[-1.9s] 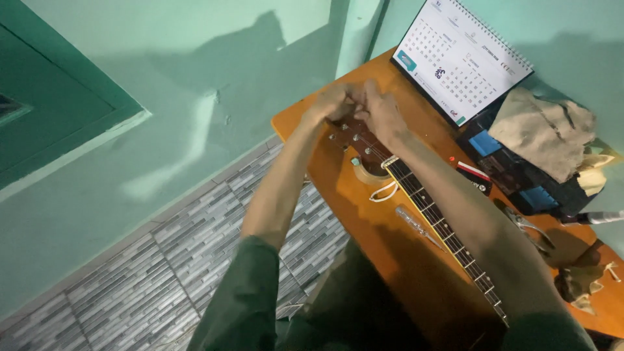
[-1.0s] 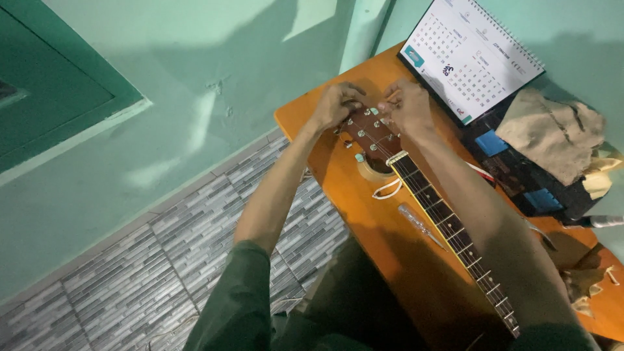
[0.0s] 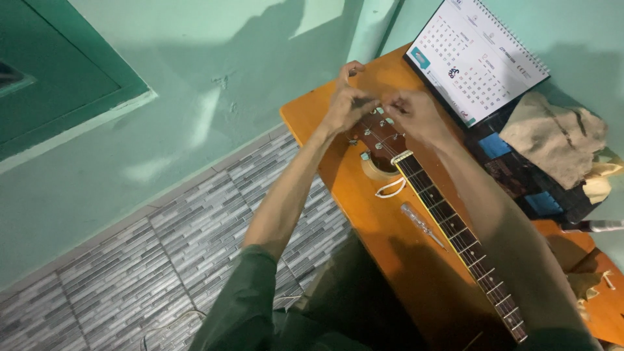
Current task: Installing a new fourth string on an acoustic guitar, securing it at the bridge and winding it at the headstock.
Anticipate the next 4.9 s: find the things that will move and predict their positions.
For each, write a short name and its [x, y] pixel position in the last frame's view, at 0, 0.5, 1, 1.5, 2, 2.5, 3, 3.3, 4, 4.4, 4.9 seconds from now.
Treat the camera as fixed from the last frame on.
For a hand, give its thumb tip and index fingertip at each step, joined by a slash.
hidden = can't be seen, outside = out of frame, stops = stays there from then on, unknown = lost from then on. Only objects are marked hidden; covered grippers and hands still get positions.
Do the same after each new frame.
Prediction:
thin metal guitar string: [385, 127] [383, 127] [383, 126] [381, 123] [371, 108] [365, 109] [365, 105] [376, 113] [378, 119] [382, 119] [385, 122]
left hand: [381, 104]/[378, 106] [356, 97]/[360, 95] [361, 98]/[365, 98] [361, 99]/[364, 99] [360, 100]/[364, 99] [375, 108]/[380, 108] [368, 105]/[381, 83] [376, 108]/[370, 106] [356, 77]/[356, 80] [348, 57]/[355, 62] [376, 41]/[375, 46]
right hand: [385, 108]/[384, 108] [379, 114]/[381, 111] [381, 114]/[383, 111] [382, 116]/[385, 115] [376, 121]/[381, 119] [374, 104]/[366, 101] [366, 116]/[369, 114] [377, 116]/[375, 101] [425, 114]/[421, 116] [394, 120]/[396, 128] [427, 183]/[424, 174]

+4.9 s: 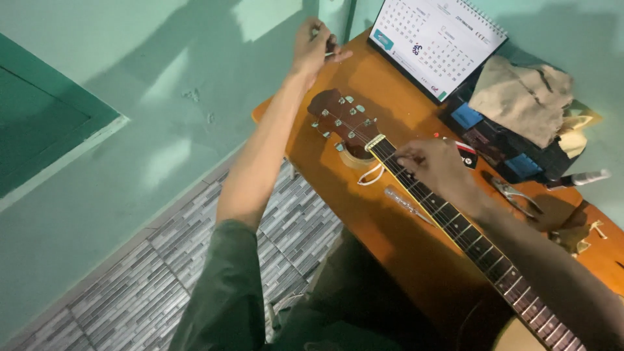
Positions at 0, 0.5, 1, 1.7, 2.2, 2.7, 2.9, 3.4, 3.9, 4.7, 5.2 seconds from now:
left hand: [326, 29]/[326, 34] [345, 27]/[342, 33] [366, 55]/[363, 55] [348, 61]/[368, 38] [325, 58]/[333, 51] [332, 85]/[324, 94] [332, 87]/[327, 94] [328, 86]/[321, 94] stops
right hand: [398, 163]/[395, 154] [389, 143]/[387, 137] [368, 117]/[377, 124] [393, 162]/[404, 163] [401, 170]/[405, 172] [398, 168]/[404, 169] [400, 171]/[404, 167] [403, 173]/[411, 174] [373, 147]/[381, 144] [378, 144]/[383, 143] [358, 87]/[360, 93]

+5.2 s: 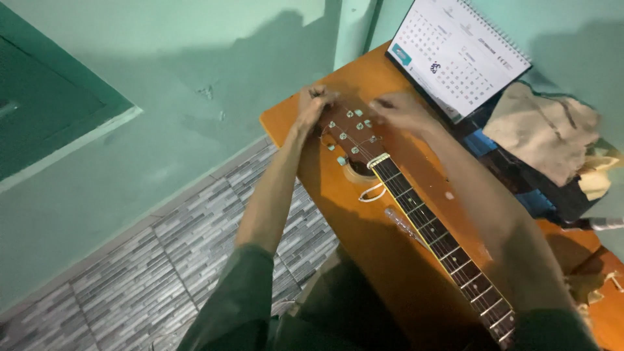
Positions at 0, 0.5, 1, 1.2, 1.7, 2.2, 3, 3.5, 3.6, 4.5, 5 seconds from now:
thin metal guitar string: [355, 125] [352, 128] [350, 126] [349, 126] [349, 126] [346, 129] [340, 129] stops
right hand: [368, 104]/[370, 110] [358, 99]/[357, 109] [351, 115]/[352, 106] [355, 117]/[351, 98] [358, 117]/[356, 110] [360, 116]/[358, 110] [356, 101]/[361, 127] [348, 109]/[355, 124] [352, 111]/[349, 117] [359, 104]/[355, 105] [355, 111]/[358, 112]

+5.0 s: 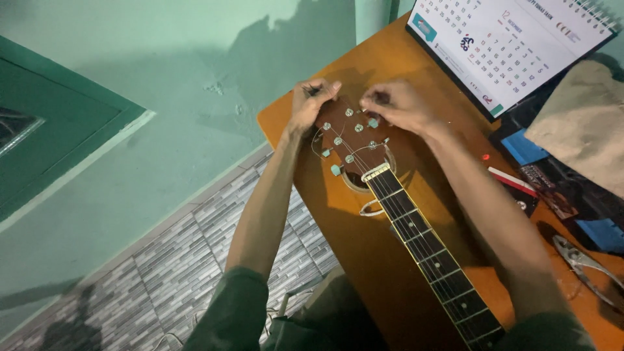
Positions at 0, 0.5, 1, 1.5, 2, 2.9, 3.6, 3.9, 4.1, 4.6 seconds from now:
left hand: [342, 84]/[335, 98] [342, 83]/[336, 98] [342, 82]/[336, 96] [341, 81]/[335, 96] [341, 81]/[336, 96] [350, 80]/[339, 87] [337, 130]/[337, 128] [323, 121]/[322, 124] [316, 109]/[317, 111] [326, 111]/[335, 105]

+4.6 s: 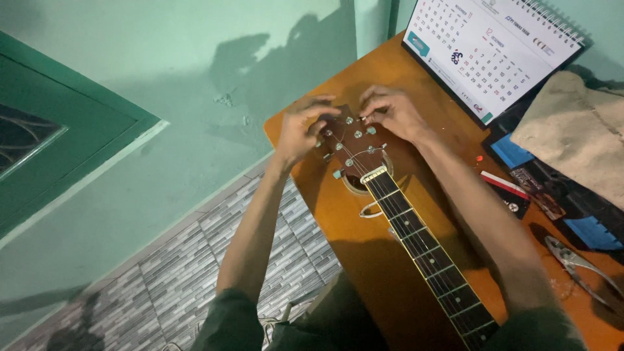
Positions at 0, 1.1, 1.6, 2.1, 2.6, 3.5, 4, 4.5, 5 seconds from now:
left hand: [329, 120]/[338, 114] [355, 173]/[357, 168] [348, 168]/[351, 174] stops
right hand: [360, 127]/[358, 120] [357, 117]/[358, 114] [363, 112]/[366, 119] [361, 124]/[360, 117] [360, 122]/[358, 118] [364, 108]/[361, 104] [365, 118]/[360, 115] stops

